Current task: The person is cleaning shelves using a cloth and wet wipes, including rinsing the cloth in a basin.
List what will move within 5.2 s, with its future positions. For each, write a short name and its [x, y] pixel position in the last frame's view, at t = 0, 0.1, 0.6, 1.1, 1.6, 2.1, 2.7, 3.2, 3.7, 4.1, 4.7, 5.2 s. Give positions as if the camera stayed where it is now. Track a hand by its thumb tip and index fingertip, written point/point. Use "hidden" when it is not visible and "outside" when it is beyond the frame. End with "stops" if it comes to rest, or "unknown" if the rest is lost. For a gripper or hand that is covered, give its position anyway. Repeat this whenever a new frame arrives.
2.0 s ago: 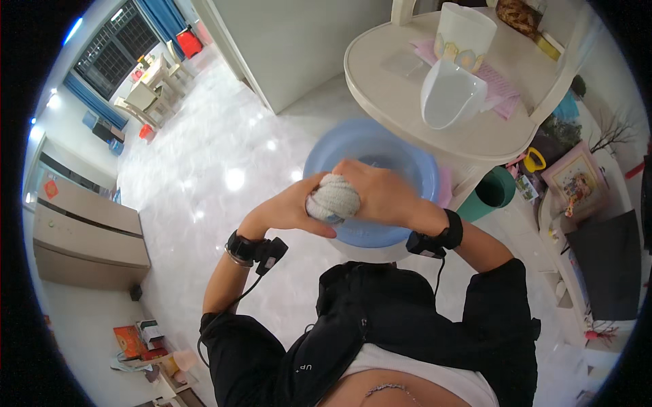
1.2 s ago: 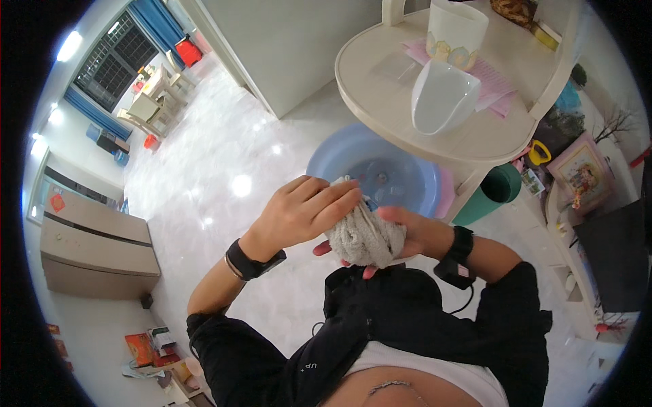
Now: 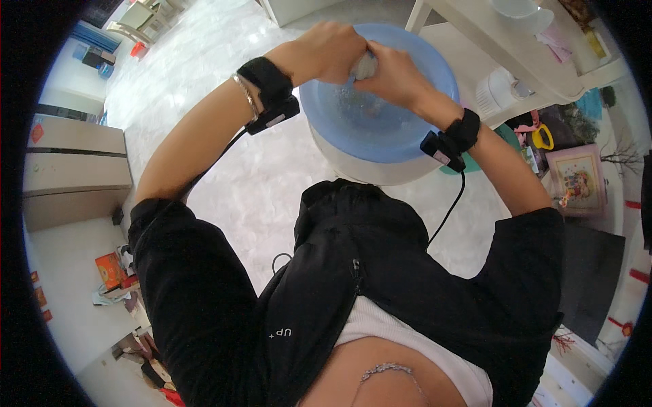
light grey cleaning cloth: [364, 66] [364, 69] [357, 102] [356, 85] [355, 81] [345, 99] [328, 106] [382, 47] [374, 39] [342, 80] [416, 141] [562, 271]
left hand: [336, 67]/[346, 54] [337, 73]/[352, 52] [345, 116]/[349, 78] [366, 114]/[365, 109] [364, 104]/[364, 98] [331, 115]/[337, 51] [334, 109]/[333, 84] [396, 65]/[389, 41] [393, 48]/[378, 26] [371, 95]/[349, 54] [284, 101]/[291, 91] [455, 168]/[456, 158]
right hand: [358, 84]/[358, 52] [362, 88]/[362, 56] [372, 117]/[362, 76] [381, 94]/[363, 66] [378, 96]/[363, 60] [358, 118]/[344, 129] [321, 147]/[319, 145] [349, 93]/[357, 70] [349, 82]/[372, 49] [336, 113]/[350, 63] [410, 173]/[451, 125] [569, 277]/[569, 251]

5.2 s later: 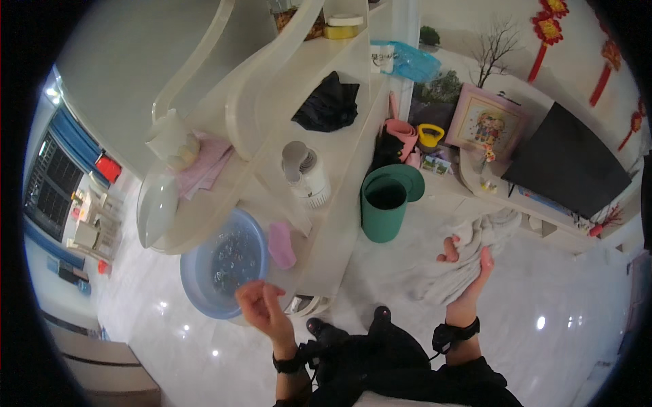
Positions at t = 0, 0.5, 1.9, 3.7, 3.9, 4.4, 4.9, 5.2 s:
light grey cleaning cloth: [471, 252] [452, 229] [427, 227] [272, 283] [292, 264] [389, 169] [400, 133] [399, 123]
left hand: [263, 289]/[258, 283] [387, 257]/[367, 225] [385, 245]/[378, 230] [197, 293]/[208, 297] [207, 278]/[221, 285] [349, 218]/[346, 212] [411, 159]/[388, 141] [393, 152]/[381, 141]
right hand: [484, 249]/[463, 228] [482, 197]/[465, 191] [455, 211]/[447, 201] [284, 274]/[272, 269] [318, 226]/[302, 237] [402, 147]/[388, 147] [405, 135]/[393, 132] [404, 128]/[393, 119]

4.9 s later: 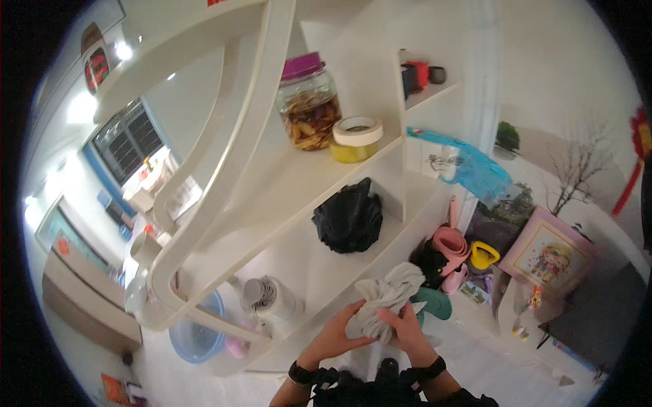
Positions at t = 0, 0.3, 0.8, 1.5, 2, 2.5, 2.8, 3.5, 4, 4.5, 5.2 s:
light grey cleaning cloth: [385, 301] [388, 289] [342, 276] [331, 273] [323, 273] [281, 286] [264, 303] [299, 296] [290, 284] [276, 300] [276, 299]
left hand: [374, 338]/[366, 305] [360, 322]/[352, 305] [328, 316]/[324, 306] [305, 275]/[301, 267] [306, 276]/[301, 266] [274, 321]/[253, 313] [278, 311]/[245, 302] [274, 302]/[251, 295] [277, 302]/[248, 292] [278, 302]/[253, 293] [282, 305]/[254, 293]
right hand: [382, 310]/[386, 290] [384, 302]/[391, 276] [360, 253]/[370, 228] [325, 237]/[331, 220] [327, 275]/[323, 273] [279, 282]/[273, 278] [272, 306]/[269, 296] [292, 264]/[293, 259] [283, 267]/[281, 265] [273, 294]/[272, 288] [278, 295]/[275, 289]

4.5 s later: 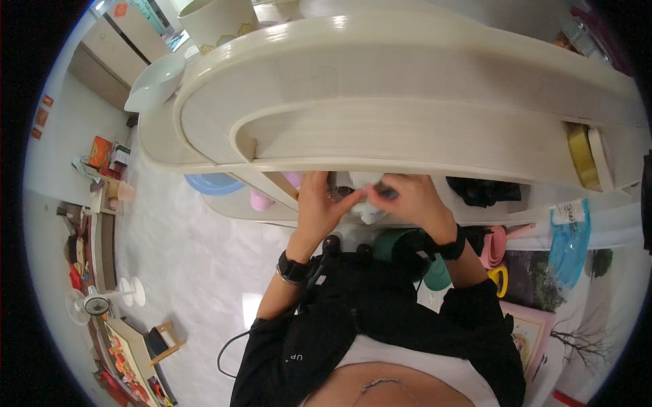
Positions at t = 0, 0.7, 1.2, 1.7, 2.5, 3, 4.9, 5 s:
light grey cleaning cloth: [367, 195] [368, 195] [370, 194] [405, 194] [323, 184] [373, 170] [329, 187] [328, 186]
left hand: [361, 193]/[341, 159] [361, 197]/[340, 159] [362, 196]/[341, 157] [366, 194]/[339, 154] [351, 199]/[341, 171] [367, 200]/[353, 168] [356, 205]/[338, 178] [356, 204]/[339, 178]
right hand: [369, 187]/[373, 176] [374, 191]/[376, 183] [378, 194]/[378, 186] [444, 171]/[442, 155] [354, 199]/[344, 190] [422, 170]/[414, 162] [349, 210]/[346, 199] [348, 210]/[347, 199]

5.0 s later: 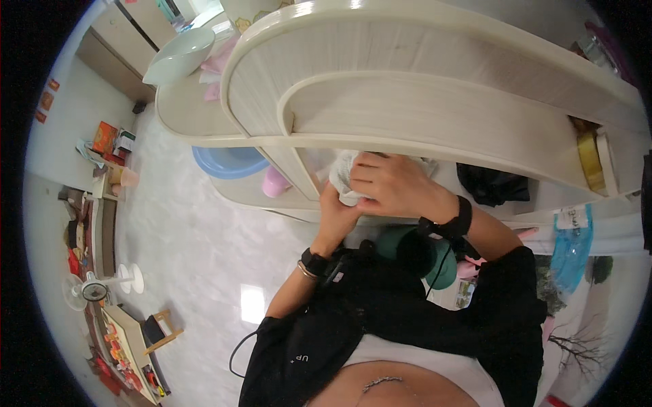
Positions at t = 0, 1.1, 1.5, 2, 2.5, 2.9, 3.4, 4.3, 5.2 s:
light grey cleaning cloth: [346, 175] [382, 181] [421, 186] [471, 204] [440, 198] [426, 189] [426, 186] [451, 189] [453, 184]
left hand: [371, 196]/[355, 169] [373, 192]/[365, 165] [380, 182]/[366, 162] [387, 182]/[375, 146] [407, 174]/[398, 143] [408, 172]/[400, 141] [409, 169]/[399, 138] [407, 149]/[404, 120] [402, 155]/[394, 125]
right hand: [365, 200]/[364, 189] [396, 188]/[395, 173] [467, 163]/[465, 153] [517, 200]/[515, 182] [439, 218]/[439, 205] [412, 210]/[418, 200] [399, 218]/[403, 205] [426, 195]/[431, 187] [426, 198]/[430, 186]

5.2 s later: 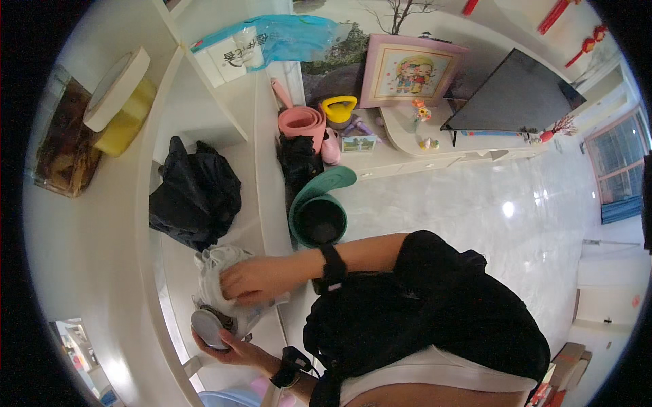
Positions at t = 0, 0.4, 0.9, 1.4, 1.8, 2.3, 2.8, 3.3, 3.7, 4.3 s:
light grey cleaning cloth: [222, 275] [207, 267] [215, 283] [212, 276] [218, 275] [219, 281] [217, 270] stops
right hand: [243, 308]/[232, 299] [207, 303]/[201, 296] [241, 312]/[229, 306] [227, 312]/[219, 305] [228, 316]/[221, 308] [243, 326]/[229, 321] [210, 313]/[202, 308] [213, 312]/[206, 308] [217, 315]/[204, 308] [205, 309]/[199, 303]

